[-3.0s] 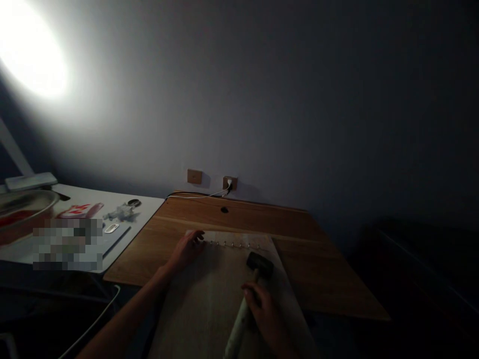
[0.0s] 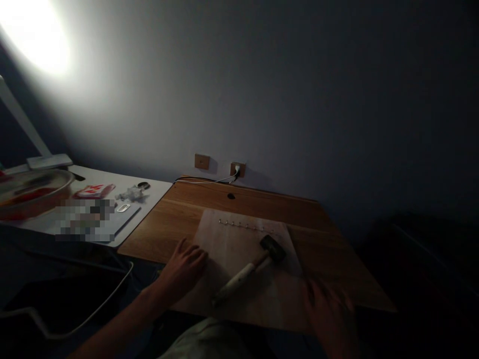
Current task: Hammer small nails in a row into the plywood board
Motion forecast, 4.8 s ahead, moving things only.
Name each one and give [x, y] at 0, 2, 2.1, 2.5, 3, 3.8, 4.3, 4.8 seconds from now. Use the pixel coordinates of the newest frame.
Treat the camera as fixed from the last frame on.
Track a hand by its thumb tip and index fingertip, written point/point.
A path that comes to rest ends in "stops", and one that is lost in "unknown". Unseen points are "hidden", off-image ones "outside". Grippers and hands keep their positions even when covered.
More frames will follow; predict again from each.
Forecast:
left hand: [203, 264]/[209, 259] [218, 206]/[221, 213] [220, 207]/[222, 215] [224, 223]/[226, 223] [226, 223]/[226, 222] [230, 226]/[232, 224] [235, 214]/[235, 220] unknown
right hand: [317, 295]/[305, 285] [254, 219]/[254, 217] [251, 220]/[252, 217] [244, 220]/[244, 216] [242, 216]/[243, 213] [247, 210]/[245, 214] [240, 216]/[242, 221] [233, 218]/[226, 218]

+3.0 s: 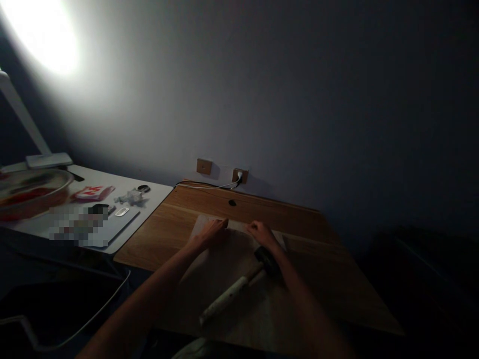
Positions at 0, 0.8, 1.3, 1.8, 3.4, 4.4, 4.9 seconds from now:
plywood board: [236, 277] [236, 277] [236, 277] [236, 277] [191, 249] [232, 270] [240, 282]
bunch of small metal nails: [238, 232] [240, 231] [241, 230] hidden [184, 223] stops
left hand: [227, 231]/[226, 229] [230, 234]/[233, 232] [236, 223]/[236, 229] unknown
right hand: [243, 224]/[244, 221] [249, 219]/[246, 222] [241, 225]/[244, 231] [235, 228]/[228, 226] [234, 270]/[233, 257] [288, 287]/[285, 282] [299, 293]/[295, 287]

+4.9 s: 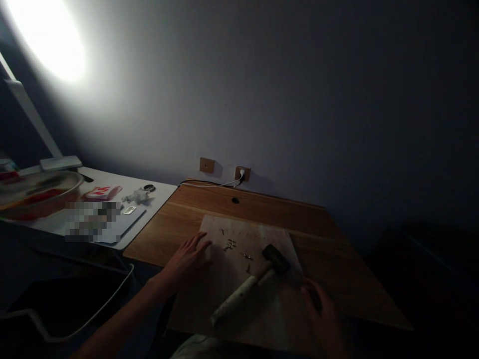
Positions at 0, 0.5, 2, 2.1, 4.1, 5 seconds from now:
black-headed mallet with pale handle: [254, 279] [257, 279] [294, 279] [295, 279] [305, 281] [302, 272]
left hand: [209, 260]/[211, 243] [244, 269]/[252, 250] [238, 252]/[239, 254] [235, 246]/[237, 247] [272, 238]/[275, 241] [270, 239]/[276, 235]
right hand: [302, 287]/[299, 282] [255, 275]/[252, 265] [287, 286]/[286, 271] [287, 286]/[287, 271] [295, 286]/[297, 272] [292, 268]/[294, 262]

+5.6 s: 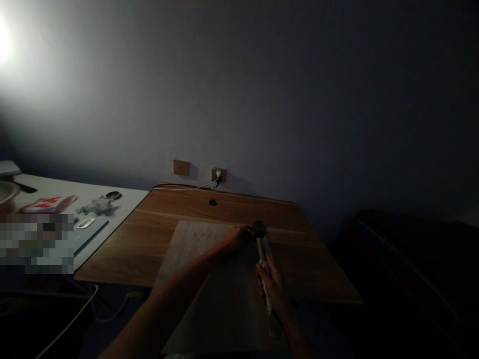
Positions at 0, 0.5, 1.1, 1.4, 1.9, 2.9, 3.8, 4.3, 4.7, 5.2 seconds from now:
black-headed mallet with pale handle: [263, 264] [261, 263] [259, 264] [260, 264] [265, 269] hidden [253, 263] [253, 262] [259, 277] [258, 281]
left hand: [248, 241]/[254, 233] [249, 241]/[252, 232] [249, 241]/[252, 231] [248, 239]/[252, 232] [242, 241]/[248, 233] [236, 238]/[242, 236] [238, 239]/[243, 232] [237, 238]/[242, 231] [229, 261]/[233, 260] [227, 241]/[234, 241]

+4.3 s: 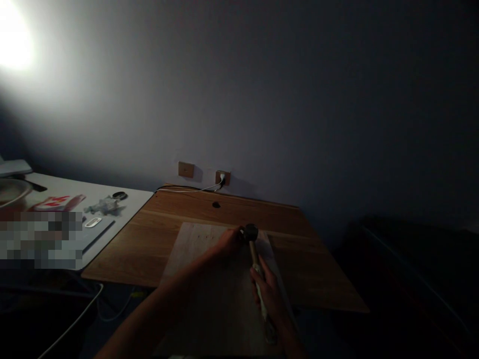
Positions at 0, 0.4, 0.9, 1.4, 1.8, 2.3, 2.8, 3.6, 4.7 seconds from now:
black-headed mallet with pale handle: [256, 266] [263, 282] [261, 285] [261, 285] [261, 284] [260, 285] [253, 265] [253, 267] [251, 268]
left hand: [241, 242]/[245, 234] [232, 264]/[236, 264] [231, 244]/[237, 244] [231, 241]/[235, 239] [230, 240]/[235, 239] [231, 241]/[235, 241] [232, 239]/[238, 232] [227, 251]/[235, 247] [226, 240]/[231, 240]
right hand: [251, 266]/[254, 256] [259, 284]/[263, 274] [256, 288]/[262, 280] [255, 288]/[259, 278] [255, 287]/[259, 278] [254, 288]/[260, 280] [247, 265]/[251, 254] [246, 267]/[251, 256] [246, 269]/[250, 258]

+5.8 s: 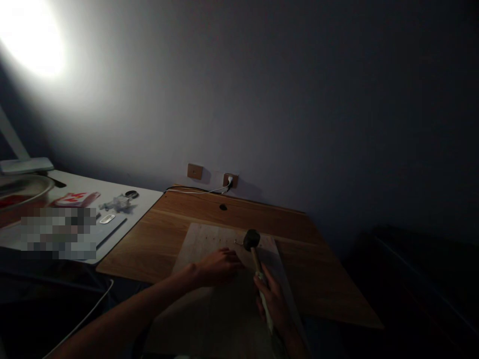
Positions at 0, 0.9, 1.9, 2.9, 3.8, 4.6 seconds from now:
black-headed mallet with pale handle: [259, 273] [259, 273] [243, 262] [252, 267] [258, 271] [254, 270]
left hand: [235, 272]/[244, 273] [221, 240]/[228, 240] [223, 241]/[229, 234] [227, 253]/[235, 249] [233, 268]/[234, 271] [214, 239]/[220, 239]
right hand: [252, 273]/[258, 262] [253, 275]/[257, 263] [238, 263]/[240, 251] [246, 267]/[249, 255] [252, 272]/[256, 261] [249, 271]/[252, 260]

